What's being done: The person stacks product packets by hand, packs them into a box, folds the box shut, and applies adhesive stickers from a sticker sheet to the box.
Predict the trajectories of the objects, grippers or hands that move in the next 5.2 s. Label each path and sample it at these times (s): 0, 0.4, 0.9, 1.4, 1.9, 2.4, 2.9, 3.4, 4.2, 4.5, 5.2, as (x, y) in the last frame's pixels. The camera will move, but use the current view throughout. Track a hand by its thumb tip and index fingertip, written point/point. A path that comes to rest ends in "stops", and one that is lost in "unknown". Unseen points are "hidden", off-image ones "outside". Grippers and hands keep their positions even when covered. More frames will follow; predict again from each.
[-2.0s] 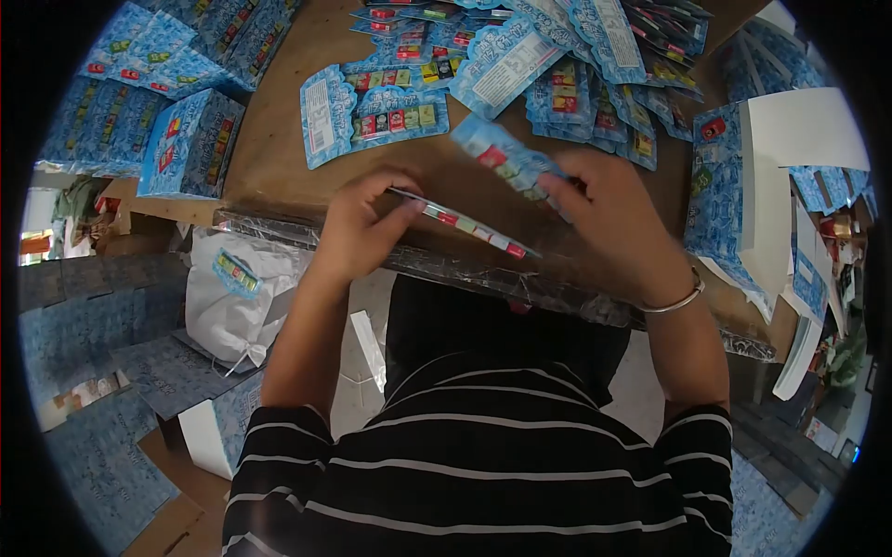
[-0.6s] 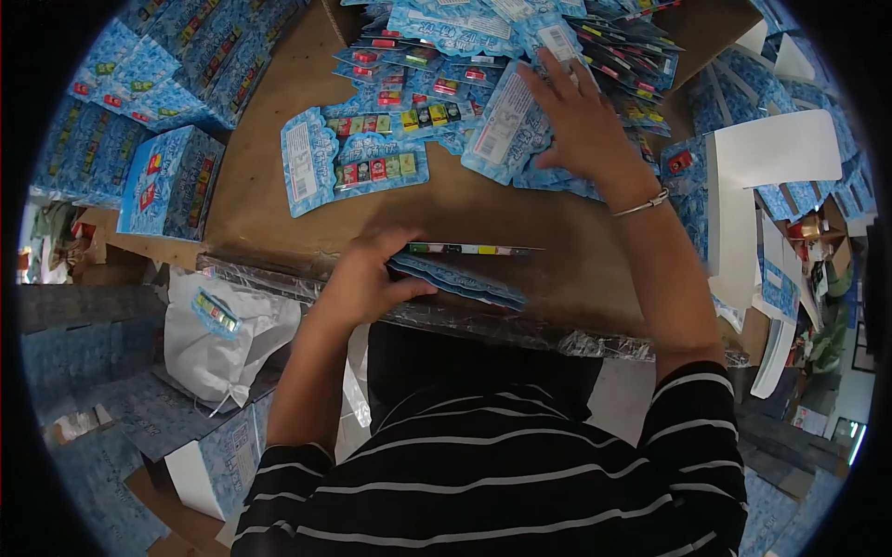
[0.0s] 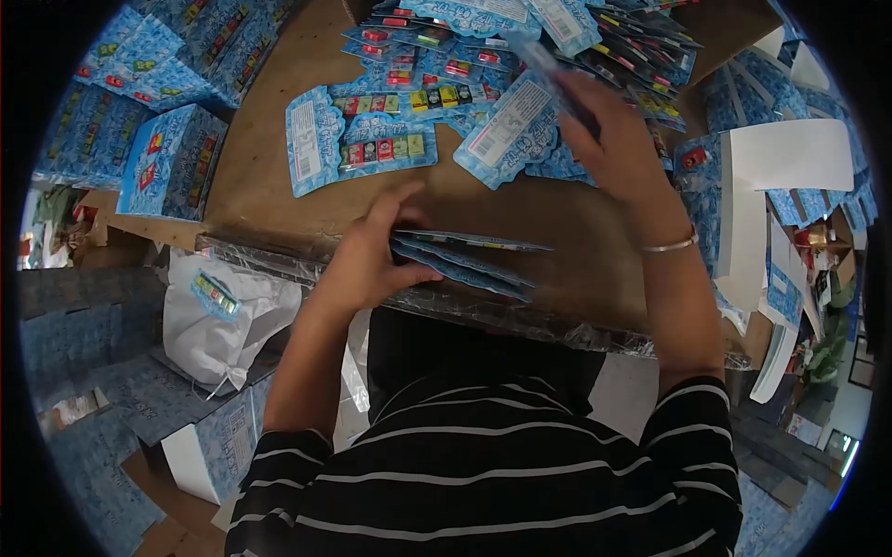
blue and white display box with lid: (736, 209) (736, 209) (736, 209) (736, 209) (736, 209) (736, 209) (727, 256) (707, 249) stops
stack of blue product packets: (466, 260) (479, 251) (466, 233) (534, 228) (560, 259) (574, 263) (571, 260) (600, 270) (574, 249) (573, 250) (606, 272)
left hand: (435, 277)/(422, 193) (428, 280)/(441, 217) (439, 248)/(405, 164) (497, 249)/(471, 150) (537, 274)/(569, 178) (522, 271)/(543, 230) (518, 269)/(544, 223) (532, 278)/(567, 232) (515, 267)/(521, 181) (517, 271)/(521, 193) (545, 274)/(571, 235)
right hand: (558, 120)/(559, 76) (523, 147)/(509, 119) (500, 206)/(500, 181) (535, 288)/(579, 178) (546, 290)/(570, 219) (752, 297)/(760, 280) (730, 304)/(746, 288) (569, 293)/(610, 236) (567, 279)/(626, 212) (566, 283)/(619, 213) (632, 326)/(689, 278)

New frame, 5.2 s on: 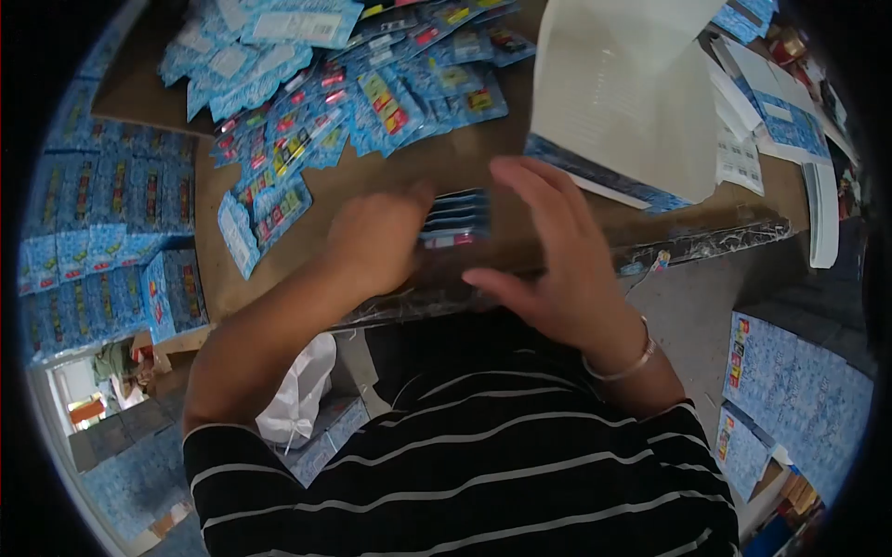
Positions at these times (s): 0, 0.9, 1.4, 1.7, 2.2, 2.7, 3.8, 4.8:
blue and white display box with lid: (622, 109) (624, 95) (629, 86) (625, 84) (628, 84) (628, 78) (601, 91) (601, 91)
stack of blue product packets: (446, 220) (657, 71) (661, 63) (654, 61) (661, 57) (658, 61) (605, 42) (605, 42)
stack of blue product packets: (238, 233) hidden hidden hidden hidden hidden (220, 227) (274, 263)
left hand: (409, 251)/(412, 201) (618, 82)/(628, 50) (631, 67)/(646, 42) (619, 67)/(634, 43) (629, 64)/(639, 39) (623, 71)/(639, 46) (243, 254)/(229, 246) (270, 301)/(250, 260)
right hand: (481, 268)/(504, 173) (679, 177)/(710, 138) (683, 171)/(707, 127) (678, 173)/(700, 127) (675, 166)/(699, 127) (671, 165)/(695, 126) (350, 224)/(335, 186) (312, 240)/(264, 235)

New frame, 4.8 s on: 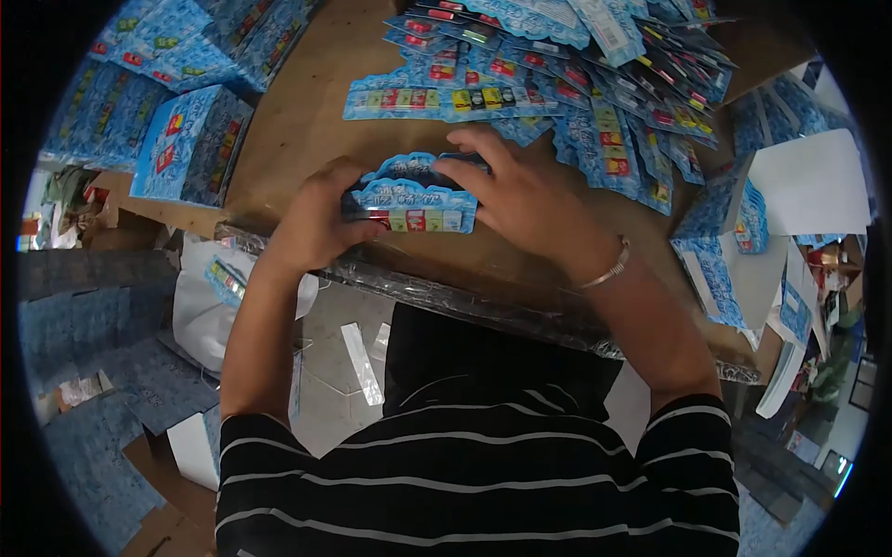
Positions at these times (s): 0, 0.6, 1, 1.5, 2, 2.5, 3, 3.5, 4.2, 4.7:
stack of blue product packets: (411, 198) (474, 178) (499, 183) (492, 189) (511, 211) (536, 209) (576, 271) (593, 292) (597, 273) (587, 270)
left hand: (372, 237)/(373, 173) (459, 221)/(432, 198) (486, 231)/(461, 201) (490, 216)/(466, 192) (517, 211)/(514, 191) (527, 247)/(519, 168) (515, 297)/(538, 228) (551, 310)/(597, 258) (563, 295)/(608, 196) (544, 294)/(569, 225)
right hand: (481, 207)/(449, 167) (615, 171)/(597, 136) (599, 160)/(591, 128) (580, 201)/(577, 168) (517, 290)/(535, 228) (558, 248)/(629, 166) (593, 316)/(642, 218) (602, 338)/(646, 243) (603, 302)/(651, 230) (603, 302)/(646, 232)

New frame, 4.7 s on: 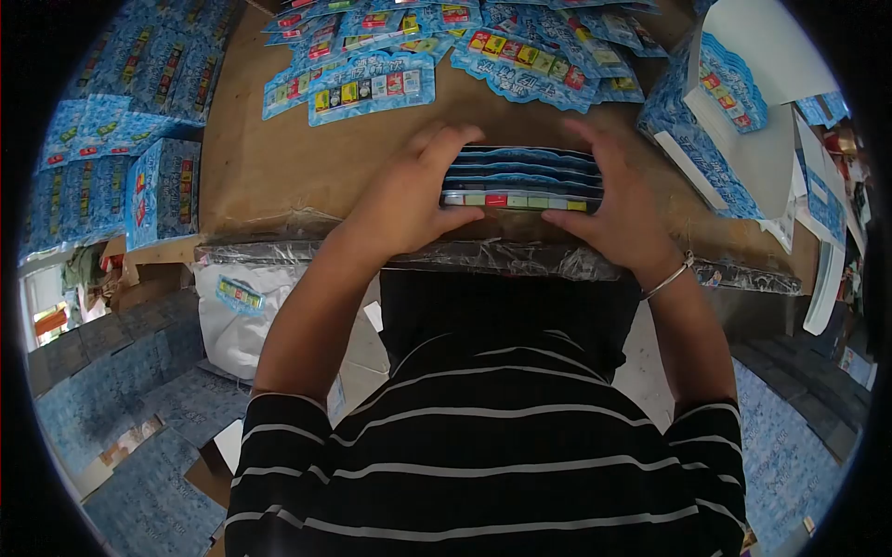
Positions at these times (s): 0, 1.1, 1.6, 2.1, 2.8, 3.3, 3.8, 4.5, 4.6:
blue and white display box with lid: (718, 132) (718, 132) (727, 113) (730, 114) (732, 121) stops
stack of blue product packets: (521, 180) hidden (753, 121) (727, 103) (737, 119) (723, 109) stops
stack of blue product packets: hidden hidden hidden hidden hidden hidden (508, 60) (464, 127) (381, 100)
right hand: (551, 212)/(574, 114) (724, 219)/(757, 186) (717, 229)/(746, 196) (712, 226)/(733, 194) (715, 226)/(741, 192) (713, 223)/(741, 186) (708, 216)/(742, 178) stops

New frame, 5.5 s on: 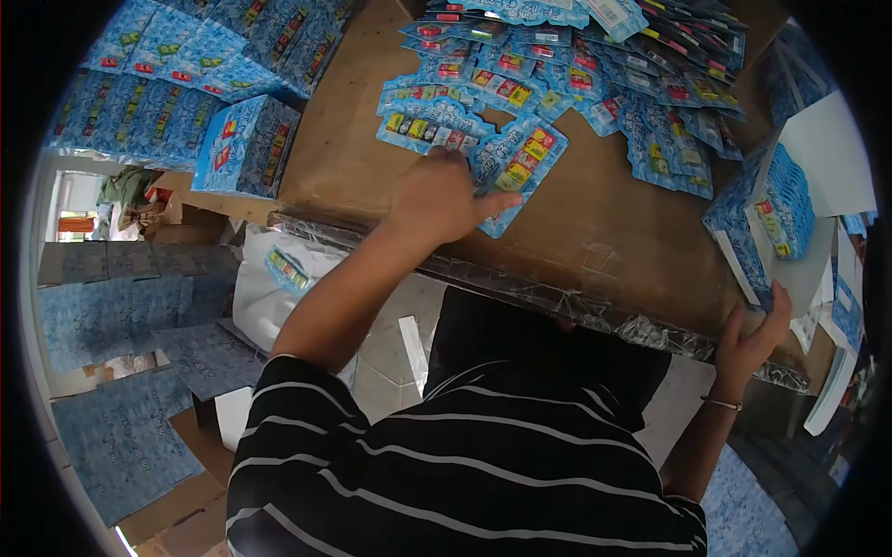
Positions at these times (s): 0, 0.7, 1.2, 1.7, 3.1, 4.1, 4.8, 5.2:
stack of blue product packets: (513, 170) (443, 133) (444, 154) (548, 159) (688, 211) (621, 198) (664, 212) (843, 217)
left hand: (502, 203)/(452, 175) (419, 160)/(418, 87) (403, 183)/(397, 127) (542, 170)/(528, 126) (619, 223)/(642, 145) (569, 209)/(564, 106) (639, 233)/(640, 179) (794, 225)/(828, 159)
right hand: (747, 303)/(777, 281) (702, 283)/(730, 237) (662, 178)/(661, 137) (655, 172)/(652, 130) (662, 244)/(731, 193) (625, 234)/(668, 149) (628, 237)/(667, 190) (747, 317)/(792, 289)

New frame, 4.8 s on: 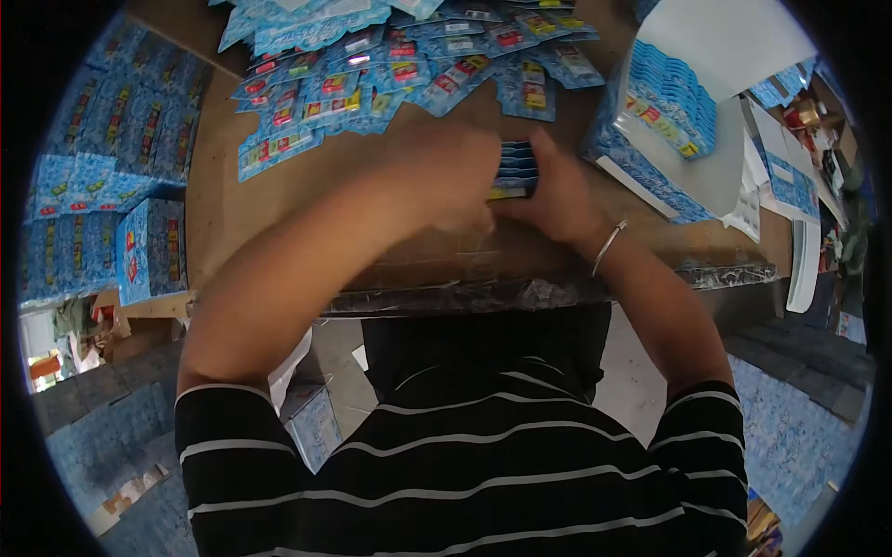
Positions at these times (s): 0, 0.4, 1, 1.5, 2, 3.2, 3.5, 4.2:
stack of blue product packets: (507, 168) (678, 58) (699, 124) (663, 136) (678, 135) (670, 131) stops
stack of blue product packets: hidden hidden hidden hidden hidden outside outside (357, 43)
left hand: (494, 200)/(478, 144) (653, 116)/(676, 19) (689, 144)/(713, 105) (664, 136)/(706, 128) (703, 154)/(739, 117) (290, 29)/outside (291, 6)/outside (312, 49)/(321, 22)
right hand: (492, 206)/(520, 141) (659, 237)/(702, 188) (661, 245)/(693, 200) (656, 248)/(690, 203) (651, 242)/(679, 202) (381, 43)/outside (371, 5)/outside (416, 60)/(396, 15)

